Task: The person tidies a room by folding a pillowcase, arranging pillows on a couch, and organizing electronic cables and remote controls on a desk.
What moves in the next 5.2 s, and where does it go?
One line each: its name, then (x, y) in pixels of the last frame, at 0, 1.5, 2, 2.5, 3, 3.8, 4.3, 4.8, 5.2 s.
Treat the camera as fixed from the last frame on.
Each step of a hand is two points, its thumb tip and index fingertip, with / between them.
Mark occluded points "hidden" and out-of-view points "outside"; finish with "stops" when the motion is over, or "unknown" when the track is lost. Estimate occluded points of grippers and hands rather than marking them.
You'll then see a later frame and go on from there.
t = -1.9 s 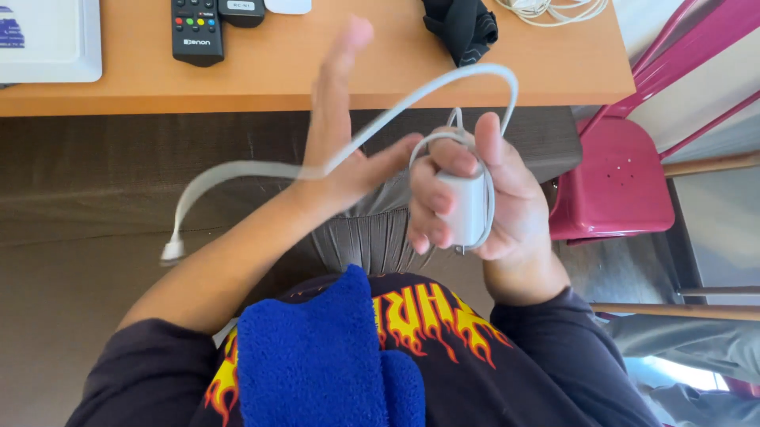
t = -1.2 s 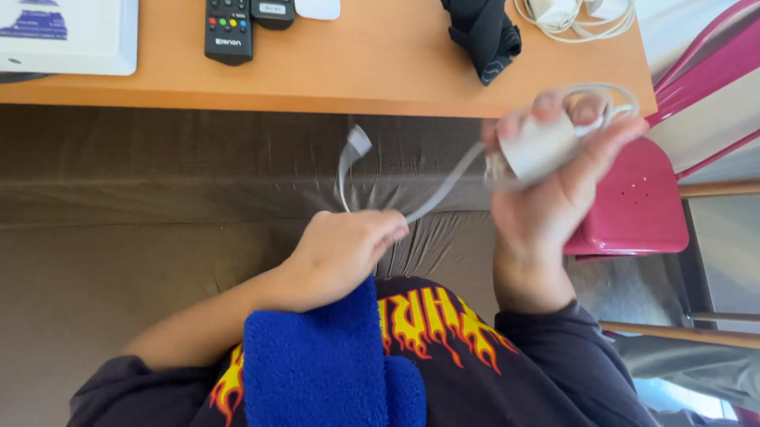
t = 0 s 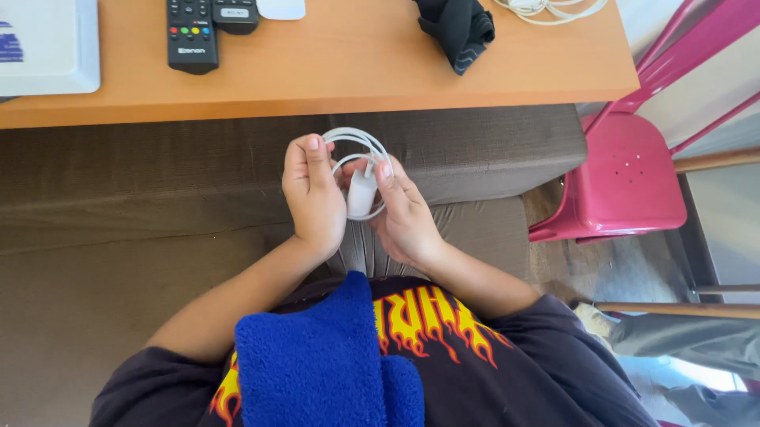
white charger with cable: (361, 190) hidden hidden (513, 28) (510, 16) (487, 35) (472, 47) stops
black elastic strap bundle: (456, 28) (456, 28) (456, 28) (456, 28) (456, 28) outside outside stops
left hand: (310, 138)/(331, 148) (295, 261)/(287, 247) (291, 274)/(282, 261) (287, 286)/(276, 274) (284, 288)/(272, 280) (180, 228)/(175, 217) (27, 81)/outside (27, 128)/outside (166, 258)/(145, 276)

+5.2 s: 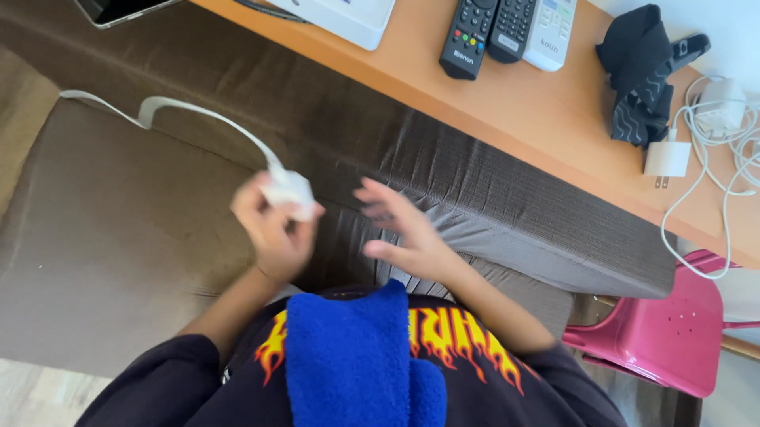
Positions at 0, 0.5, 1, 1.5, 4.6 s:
white charger with cable: (667, 159) (667, 159) (667, 159) (667, 159) (676, 129)
white charger with cable: (289, 196) (477, 270) (505, 247) (576, 237) (744, 165)
left hand: (319, 202)/(298, 209) (396, 253)/(400, 220) (503, 299)/(514, 281) (490, 295)/(501, 290) (664, 152)/(686, 107)
right hand: (365, 254)/(368, 184) (491, 271)/(469, 262) (558, 259)/(506, 241) (561, 249)/(567, 234) outside

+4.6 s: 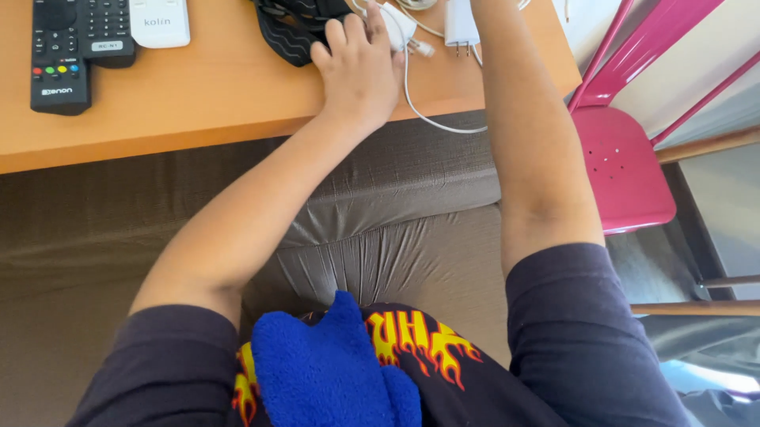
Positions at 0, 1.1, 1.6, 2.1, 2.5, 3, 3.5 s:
white charger with cable: (395, 26) (387, 36) (390, 40) (386, 41) (385, 42) (382, 50) (382, 50)
white charger with cable: (462, 24) (455, 44) stops
left hand: (401, 55)/(373, 4) (408, 103)/(389, 68) (405, 96)/(389, 90) (404, 101)/(381, 84) (401, 104)/(397, 92) (359, 143)/(356, 122) (171, 261)/(173, 264)

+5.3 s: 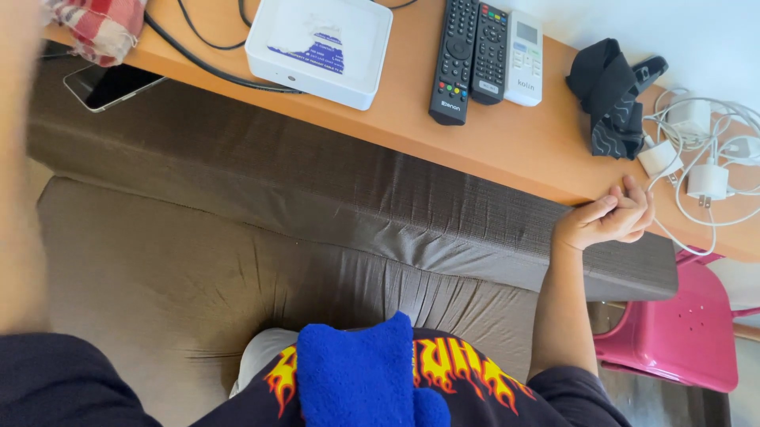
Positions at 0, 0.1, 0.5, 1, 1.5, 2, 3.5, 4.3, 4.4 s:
red and white plaid cloth: (101, 26) (101, 26) (114, 11) (78, 30) (318, 209) (424, 264) (522, 147) (526, 137) (546, 139)
long black Xenon remote: (455, 57) (455, 57) (455, 57) (455, 57) (455, 57) (455, 57) (455, 57) (442, 84) (439, 83)
right hand: (614, 198)/(609, 195) (614, 198)/(609, 194) (616, 199)/(610, 196) (615, 200)/(606, 200) (605, 207)/(619, 197) (404, 283)/(407, 236) (525, 167)/(525, 145) (535, 168)/(523, 146) (555, 164)/(553, 141)

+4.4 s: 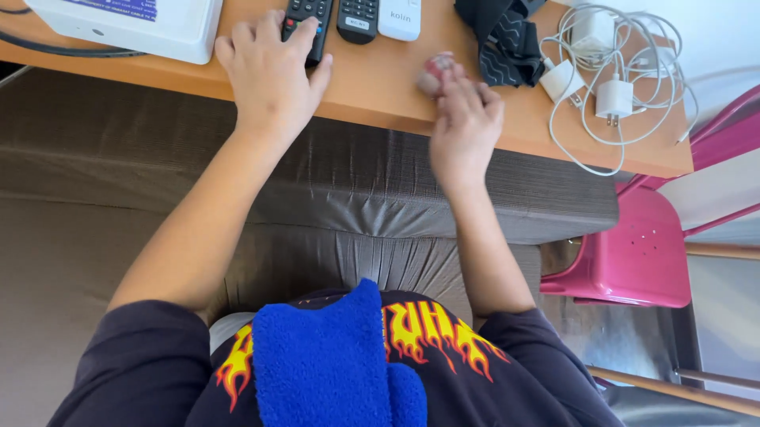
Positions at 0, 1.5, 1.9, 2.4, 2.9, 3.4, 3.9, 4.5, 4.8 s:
red and white plaid cloth: (437, 75) (364, 64) (366, 48) (317, 105) (314, 157) (308, 180) (336, 144) (388, 74) (385, 65)
long black Xenon remote: (308, 26) (288, 29) (292, 51) (328, 88) (310, 76) (281, 88) (334, 90) (362, 132) (362, 139)
left hand: (323, 53)/(310, 24) (303, 100)/(250, 52) (294, 147)/(279, 140) (345, 196)/(329, 166) (263, 150)/(334, 174) (282, 155)/(307, 136) (313, 156)/(331, 130) (333, 181)/(367, 179) (331, 181)/(367, 187)
right hand: (451, 101)/(445, 75) (370, 80)/(366, 49) (376, 61)/(374, 36) (306, 136)/(306, 97) (315, 192)/(308, 164) (333, 200)/(321, 172) (332, 163)/(332, 120) (375, 103)/(393, 57) (378, 101)/(378, 50)

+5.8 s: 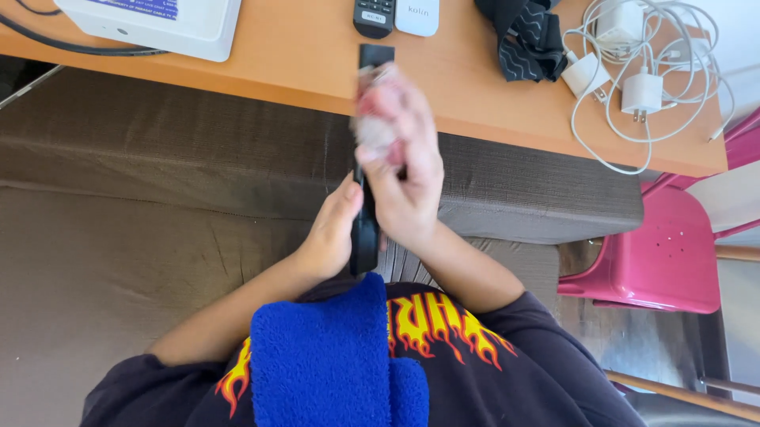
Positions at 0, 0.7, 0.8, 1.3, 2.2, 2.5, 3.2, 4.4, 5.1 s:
red and white plaid cloth: (378, 119) (390, 251) (421, 225) (477, 228) (502, 241) (511, 215) (374, 169) (441, 69) (372, 220)
long black Xenon remote: (367, 166) (366, 130) (366, 100) (347, 66) (316, 9) stops
short black remote with white label: (374, 15) (374, 15) (374, 15) (374, 15) (410, 12) (426, 6) (377, 103) (396, 131) (384, 127)
left hand: (356, 186)/(386, 191) (368, 167)/(358, 121) (363, 157)/(332, 94) (289, 9)/outside (395, 15)/(378, 9) (385, 11)/outside (346, 134)/(366, 98) (385, 189)/(388, 133) (340, 149)/(402, 121)
right hand: (368, 148)/(379, 103) (411, 258)/(371, 242) (443, 233)/(415, 213) (489, 226)/(481, 207) (513, 235)/(504, 221) (530, 217)/(523, 191) (383, 193)/(377, 148) (429, 118)/(455, 68) (374, 264)/(363, 230)

